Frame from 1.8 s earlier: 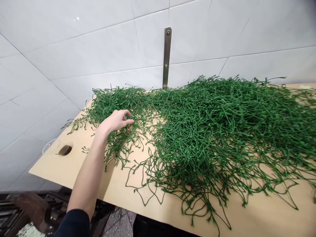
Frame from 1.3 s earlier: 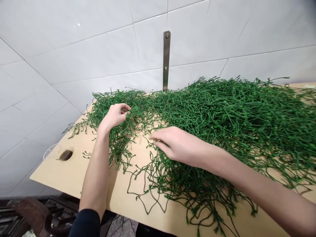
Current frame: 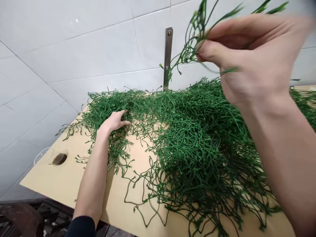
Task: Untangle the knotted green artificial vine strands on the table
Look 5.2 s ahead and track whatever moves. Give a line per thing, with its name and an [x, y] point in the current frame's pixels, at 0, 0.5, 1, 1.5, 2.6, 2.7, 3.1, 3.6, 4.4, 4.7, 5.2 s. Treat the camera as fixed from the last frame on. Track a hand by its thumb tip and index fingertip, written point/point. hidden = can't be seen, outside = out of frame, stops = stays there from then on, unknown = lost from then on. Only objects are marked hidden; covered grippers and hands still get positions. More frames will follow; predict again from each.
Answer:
knotted bunch of green vine strands: [197, 41] [134, 51] [159, 129] [163, 133] [162, 146] [162, 146] [166, 148] [165, 150] [161, 143] [162, 143] [163, 145]
left hand: [130, 122]/[126, 112] [139, 97]/[129, 73] [155, 131]/[153, 110] [156, 135]/[153, 131] [162, 145]/[162, 146] [162, 146]/[162, 149] [167, 148]/[163, 154] [172, 151]/[165, 157] [164, 140]/[158, 147] [164, 140]/[160, 148] [165, 142]/[160, 149]
right hand: [197, 51]/[202, 40] [148, 46]/[153, 26] [165, 131]/[164, 125] [171, 130]/[174, 122] [165, 147]/[167, 149] [167, 148]/[168, 151] [166, 148]/[172, 154] [165, 151]/[178, 153] [163, 145]/[164, 149] [165, 142]/[170, 150] [168, 142]/[169, 150]

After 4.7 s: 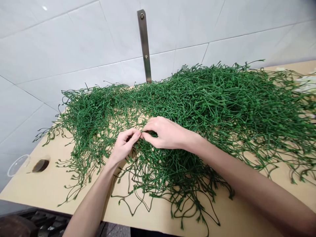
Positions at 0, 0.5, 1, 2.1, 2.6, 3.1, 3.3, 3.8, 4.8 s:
knotted bunch of green vine strands: [141, 136] [142, 138] [138, 131] [139, 134] [141, 137] [144, 139] [143, 139] [140, 133] [139, 131]
left hand: [142, 133]/[141, 141] [143, 135]/[141, 143] [134, 128]/[135, 130] [137, 132]/[137, 129] [143, 137]/[139, 134] [147, 139]/[143, 139] [148, 138]/[144, 140] [139, 132]/[138, 134] [138, 130]/[137, 131]
right hand: [144, 134]/[150, 141] [147, 134]/[149, 142] [148, 130]/[143, 132] [142, 134]/[141, 135] [145, 138]/[147, 139] [148, 141]/[157, 141] [147, 141]/[155, 142] [148, 132]/[145, 135] [151, 126]/[145, 130]

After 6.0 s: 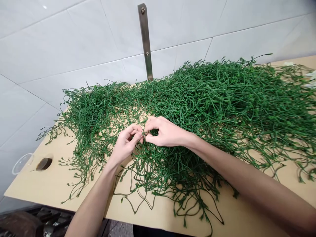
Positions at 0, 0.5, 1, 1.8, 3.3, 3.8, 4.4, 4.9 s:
knotted bunch of green vine strands: [144, 135] [139, 132] [142, 134] [138, 131] [141, 134] [142, 135] [145, 136] [148, 138]
left hand: [146, 132]/[142, 134] [139, 128]/[136, 129] [146, 132]/[141, 135] [136, 125]/[136, 127] [140, 131]/[134, 131] [142, 134]/[141, 136] [144, 135]/[143, 142] [149, 136]/[145, 143]
right hand: [149, 136]/[151, 144] [140, 136]/[146, 140] [145, 134]/[152, 142] [144, 132]/[144, 135] [146, 135]/[143, 136] [149, 137]/[150, 139] [145, 138]/[157, 139] [150, 140]/[156, 142]

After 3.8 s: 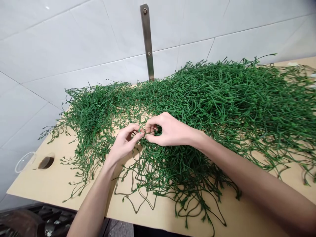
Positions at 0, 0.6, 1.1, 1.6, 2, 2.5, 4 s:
knotted bunch of green vine strands: [144, 134] [146, 136] [149, 138] [144, 130] [141, 127] [142, 130] [144, 131]
left hand: [144, 133]/[142, 135] [145, 134]/[145, 141] [150, 136]/[146, 143] [141, 127]/[140, 134] [140, 127]/[139, 131] [143, 127]/[140, 131] [143, 129]/[140, 130]
right hand: [150, 137]/[152, 138] [147, 138]/[158, 138] [151, 139]/[157, 142] [156, 127]/[155, 134] [151, 128]/[143, 128] [148, 132]/[145, 131] [147, 131]/[148, 129]

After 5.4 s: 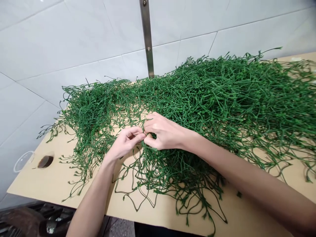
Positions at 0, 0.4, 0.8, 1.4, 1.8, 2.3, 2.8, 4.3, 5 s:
knotted bunch of green vine strands: [145, 135] [144, 134] [140, 127] [140, 126] [141, 131] [142, 134] [145, 135] [144, 133] [140, 128]
left hand: [147, 135]/[141, 141] [149, 135]/[144, 141] [141, 125]/[138, 128] [140, 129]/[136, 125] [144, 134]/[138, 128] [148, 144]/[139, 132] [150, 144]/[143, 136] [147, 130]/[140, 130] [141, 125]/[134, 126]
right hand: [147, 135]/[154, 140] [151, 131]/[153, 139] [146, 130]/[143, 132] [144, 125]/[146, 132] [146, 133]/[145, 135] [142, 136]/[148, 140] [147, 139]/[157, 138] [151, 130]/[150, 137] [145, 136]/[148, 138]

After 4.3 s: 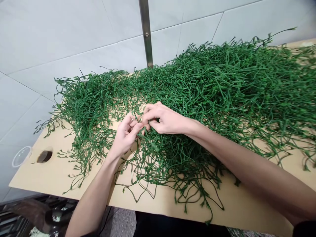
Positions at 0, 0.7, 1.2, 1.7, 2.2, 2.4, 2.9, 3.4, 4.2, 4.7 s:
knotted bunch of green vine strands: [142, 127] [138, 122] [138, 120] [137, 120] [142, 122] [141, 123] [143, 126] [141, 126] [140, 120] [139, 120]
left hand: [146, 124]/[139, 123] [139, 118]/[133, 119] [141, 121]/[131, 118] [137, 119]/[129, 115] [143, 123]/[138, 120] [144, 124]/[137, 120] [149, 125]/[140, 120] [150, 131]/[141, 124] [143, 122]/[133, 116] [142, 120]/[132, 121]
right hand: [150, 123]/[149, 131] [144, 130]/[147, 131] [144, 119]/[143, 119] [147, 121]/[150, 110] [149, 122]/[150, 128] [145, 127]/[156, 130] [145, 126]/[156, 132] [147, 128]/[156, 132] [143, 117]/[156, 124] [141, 122]/[154, 131]

